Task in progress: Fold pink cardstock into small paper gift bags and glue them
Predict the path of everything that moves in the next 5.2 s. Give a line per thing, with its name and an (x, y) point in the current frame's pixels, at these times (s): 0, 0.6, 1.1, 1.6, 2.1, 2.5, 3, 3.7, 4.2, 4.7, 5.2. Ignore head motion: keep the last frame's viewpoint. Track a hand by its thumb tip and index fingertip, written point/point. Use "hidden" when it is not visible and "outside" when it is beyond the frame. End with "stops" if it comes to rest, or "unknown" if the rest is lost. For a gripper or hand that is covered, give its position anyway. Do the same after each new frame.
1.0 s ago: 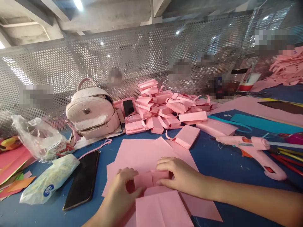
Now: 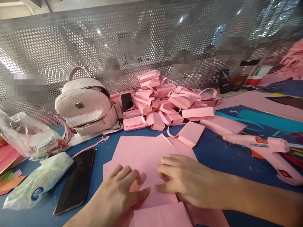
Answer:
folded pink cardstock bag: (159, 208) (159, 208) (168, 215) (149, 194) (157, 198) (152, 198) (150, 193) (151, 181) (158, 192) (155, 202) (160, 215)
left hand: (142, 190)/(153, 188) (131, 197)/(142, 200) (143, 194)/(160, 191) (130, 165)/(127, 187) (133, 203)/(152, 197) (134, 224)/(152, 209) outside/(159, 192) (140, 191)/(152, 174) (144, 203)/(154, 175) (149, 212)/(159, 182) (142, 199)/(150, 176)
right hand: (170, 185)/(157, 192) (181, 190)/(182, 197) (165, 201)/(153, 188) (160, 192)/(149, 152) (173, 171)/(169, 177) (170, 179)/(155, 180) (161, 173)/(146, 170) (159, 176)/(148, 159) (161, 174)/(156, 171) outside/(152, 182) (159, 186)/(179, 191)

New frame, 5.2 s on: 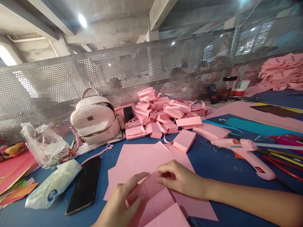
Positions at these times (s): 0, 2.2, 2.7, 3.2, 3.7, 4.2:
folded pink cardstock bag: (156, 205) (154, 185) (158, 188) (162, 198) (161, 203) (148, 201)
right hand: (155, 180)/(171, 184) (157, 173)/(157, 182) (159, 180)/(165, 183) (165, 183)/(171, 186) (158, 187)/(161, 186) (155, 196)/(145, 185)

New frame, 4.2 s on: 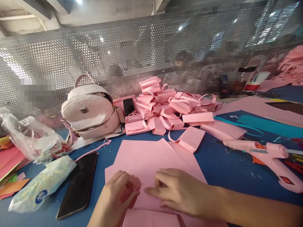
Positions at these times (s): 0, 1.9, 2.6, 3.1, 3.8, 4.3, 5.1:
folded pink cardstock bag: (151, 210) (146, 195) (147, 199) (146, 198) (146, 199) (147, 200) (148, 203)
left hand: (137, 185)/(136, 190) (133, 180)/(137, 180) (137, 182)/(143, 176) (135, 185)/(141, 179) (135, 180)/(138, 185) (137, 180)/(142, 183) (138, 186)/(143, 190)
right hand: (159, 205)/(146, 190) (161, 190)/(147, 186) (159, 192)/(145, 182) (162, 192)/(145, 171) (159, 190)/(148, 191) (159, 194)/(147, 190) (160, 194)/(147, 190)

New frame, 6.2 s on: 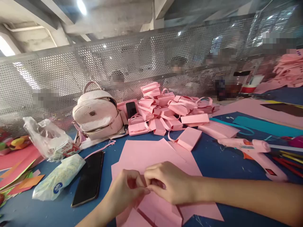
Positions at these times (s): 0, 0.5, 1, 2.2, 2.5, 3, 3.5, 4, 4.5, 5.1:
folded pink cardstock bag: (152, 213) (156, 208) (155, 207) (156, 201) (147, 195) (145, 188) (145, 190) (143, 196) stops
left hand: (151, 189)/(141, 194) (148, 179)/(146, 187) (144, 175)/(142, 186) (140, 170)/(139, 173) (138, 168)/(136, 168) (138, 174)/(133, 169) (136, 174)/(136, 180) (144, 176)/(145, 177) (142, 179)/(146, 183) (139, 175)/(140, 178)
right hand: (153, 187)/(156, 189) (150, 177)/(154, 182) (143, 175)/(151, 176) (144, 164)/(160, 172) (146, 172)/(146, 164) (148, 159)/(153, 164) (150, 160)/(154, 165) (146, 169)/(149, 172) (143, 176)/(147, 173) (145, 176)/(141, 174)

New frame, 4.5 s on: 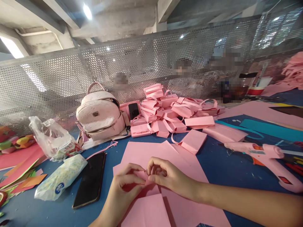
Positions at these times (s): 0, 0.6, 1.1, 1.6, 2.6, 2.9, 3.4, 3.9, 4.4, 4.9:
folded pink cardstock bag: (145, 202) (143, 200) (145, 203) (144, 201) (144, 201) (144, 203) (145, 206) (145, 208) (147, 206) (146, 192)
left hand: (145, 182)/(148, 187) (141, 178)/(143, 181) (147, 180)/(141, 189) (141, 175)/(140, 173) (143, 181)/(143, 179) (145, 181)/(144, 179) (141, 179)/(142, 187) (141, 178)/(142, 188) (139, 179)/(142, 186) (140, 171)/(137, 181)
right hand: (146, 179)/(150, 176) (148, 179)/(143, 177) (145, 180)/(148, 180) (143, 176)/(146, 177) (141, 175)/(148, 172) (142, 177)/(147, 175) (142, 181)/(142, 179) (150, 184)/(148, 187) (147, 181)/(149, 184) (150, 161)/(155, 165)

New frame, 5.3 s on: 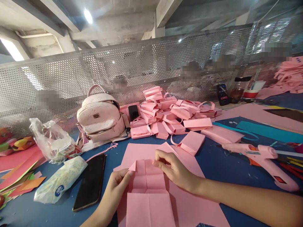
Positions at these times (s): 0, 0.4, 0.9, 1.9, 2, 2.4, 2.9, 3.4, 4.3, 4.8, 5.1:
folded pink cardstock bag: (148, 194) (143, 190) (152, 209) (146, 203) (146, 203) (145, 203) (145, 199) (147, 197) (150, 207) (154, 213) (153, 212)
left hand: (136, 169)/(128, 188) (130, 166)/(131, 182) (144, 182)/(142, 206) (138, 174)/(137, 184) (139, 174)/(137, 184) (138, 173)/(136, 185) (136, 173)/(136, 182) (136, 173)/(134, 184) (142, 180)/(144, 185) (148, 186)/(147, 194) (146, 184)/(146, 192)
right hand: (150, 160)/(162, 167) (149, 161)/(157, 166) (145, 183)/(143, 178) (146, 172)/(150, 173) (146, 172)/(149, 173) (146, 163)/(149, 177) (146, 162)/(152, 176) (147, 161)/(154, 171) (148, 181)/(143, 184) (147, 184)/(146, 187) (148, 183)/(146, 187)

